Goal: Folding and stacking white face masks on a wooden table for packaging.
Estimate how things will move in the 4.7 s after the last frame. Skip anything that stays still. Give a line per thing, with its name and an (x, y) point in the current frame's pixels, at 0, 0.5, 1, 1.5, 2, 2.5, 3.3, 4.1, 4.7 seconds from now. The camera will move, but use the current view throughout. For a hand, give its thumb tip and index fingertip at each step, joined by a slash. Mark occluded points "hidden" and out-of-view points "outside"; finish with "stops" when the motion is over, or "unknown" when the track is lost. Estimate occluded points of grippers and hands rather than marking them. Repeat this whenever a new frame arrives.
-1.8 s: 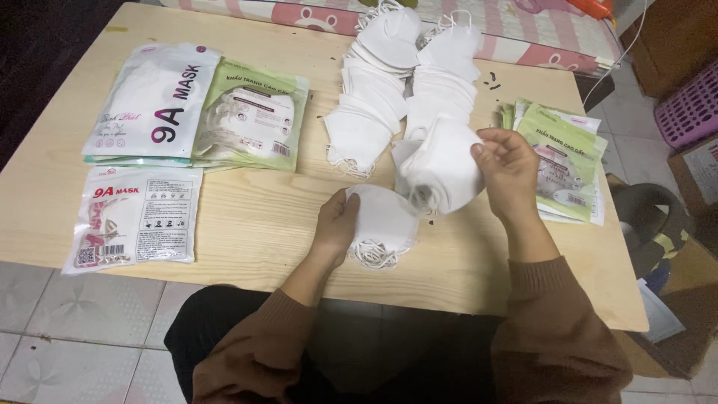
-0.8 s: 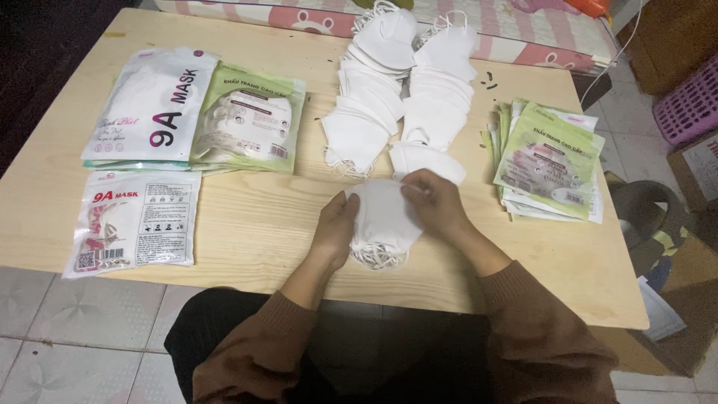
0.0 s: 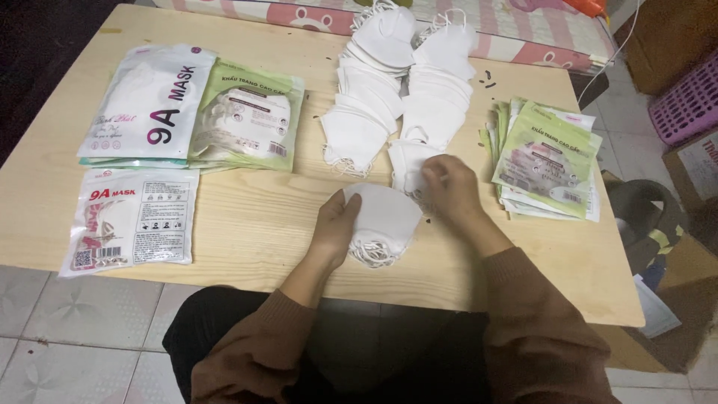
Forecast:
white face mask: (417, 166) (422, 168) (420, 178) (386, 222) (387, 219) (387, 219) hidden hidden hidden
white face mask: hidden hidden hidden (421, 164) (421, 164) (418, 168) (388, 205) (384, 215) (384, 215)
left hand: (356, 195)/(363, 191) (356, 200)/(348, 181) (354, 206)/(370, 198) (361, 200)/(367, 194) (356, 200)/(362, 197) stops
right hand: (427, 170)/(425, 165) (430, 182)/(451, 146) (442, 159)/(441, 160) (405, 191)/(402, 190) (424, 182)/(448, 155) (429, 182)/(441, 166) (413, 186)/(416, 183) (423, 177)/(445, 152) (425, 180)/(443, 155)

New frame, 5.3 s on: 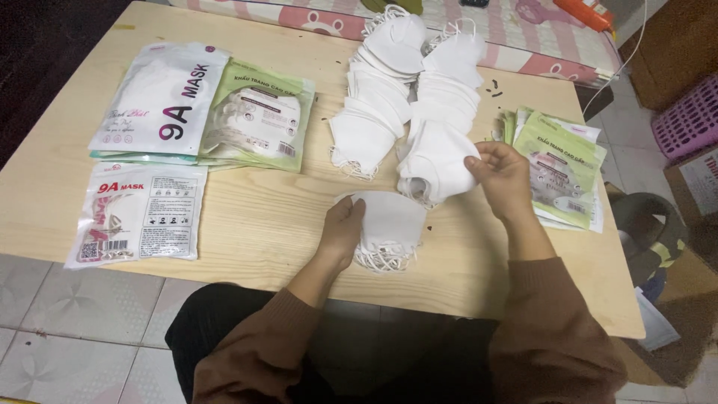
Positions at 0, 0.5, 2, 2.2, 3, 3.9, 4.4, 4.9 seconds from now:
white face mask: (440, 162) (436, 192) (469, 211) (469, 211) (469, 211) (469, 211) (469, 211) hidden
white face mask: hidden hidden (509, 167) (509, 167) (509, 167) (509, 167) (486, 91) (497, 134)
left hand: (361, 203)/(367, 199) (361, 204)/(366, 202) (436, 207)/(428, 204) (476, 225)/(470, 230) (492, 188)/(485, 175) (383, 195)/(393, 188) (401, 205)/(409, 198) (404, 182)/(412, 191)
right hand: (468, 159)/(475, 148) (458, 179)/(457, 166) (474, 351)/(462, 328) unknown

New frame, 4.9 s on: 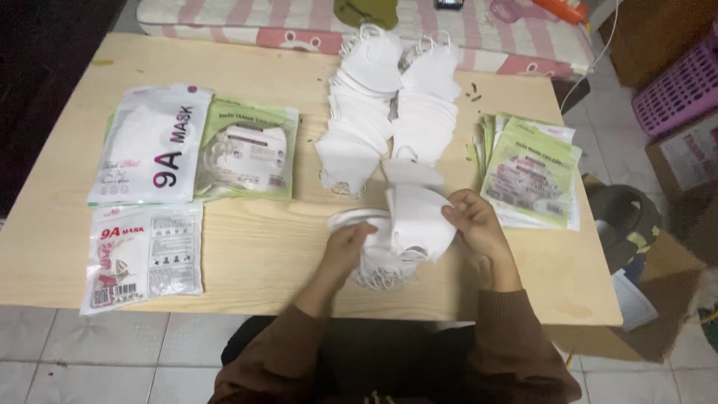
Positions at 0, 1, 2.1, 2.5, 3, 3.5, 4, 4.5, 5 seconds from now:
white face mask: (421, 220) (401, 235) (388, 239) (388, 239) hidden hidden hidden hidden hidden
white face mask: (413, 173) (413, 173) (413, 183) (427, 184) (407, 222) (390, 235) (404, 219) (387, 236) (406, 217)
left hand: (363, 223)/(374, 228) (351, 222)/(362, 219) (352, 221)/(361, 218) (351, 220)/(360, 217) (350, 220)/(360, 215) stops
right hand: (445, 203)/(449, 200) (424, 216)/(425, 210) (434, 185)/(439, 177) (457, 179)/(463, 173) (428, 204)/(432, 198) (405, 216)/(403, 209) (426, 202)/(426, 197) (405, 215)/(403, 209) (423, 202)/(422, 199)

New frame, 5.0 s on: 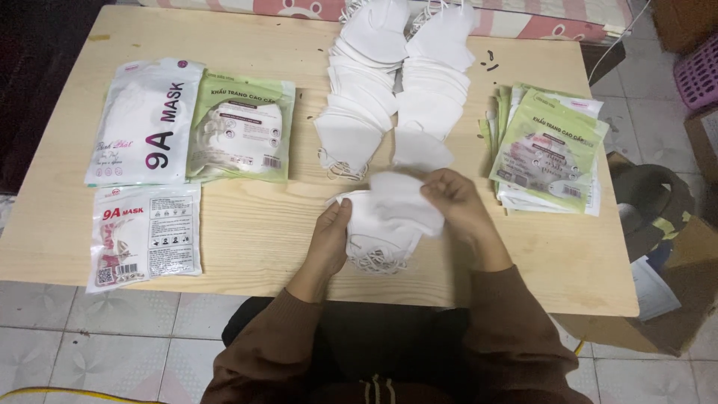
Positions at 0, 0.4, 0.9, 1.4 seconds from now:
white face mask: (404, 203) (392, 225) (392, 225) hidden
white face mask: (422, 148) (422, 148) (426, 150) (390, 222)
left hand: (346, 201)/(359, 195) (358, 209)/(361, 199) (366, 213)/(377, 204) (356, 201)/(371, 203)
right hand: (423, 187)/(422, 184) (424, 175)/(428, 163) (446, 150)/(450, 145) (409, 207)/(405, 197)

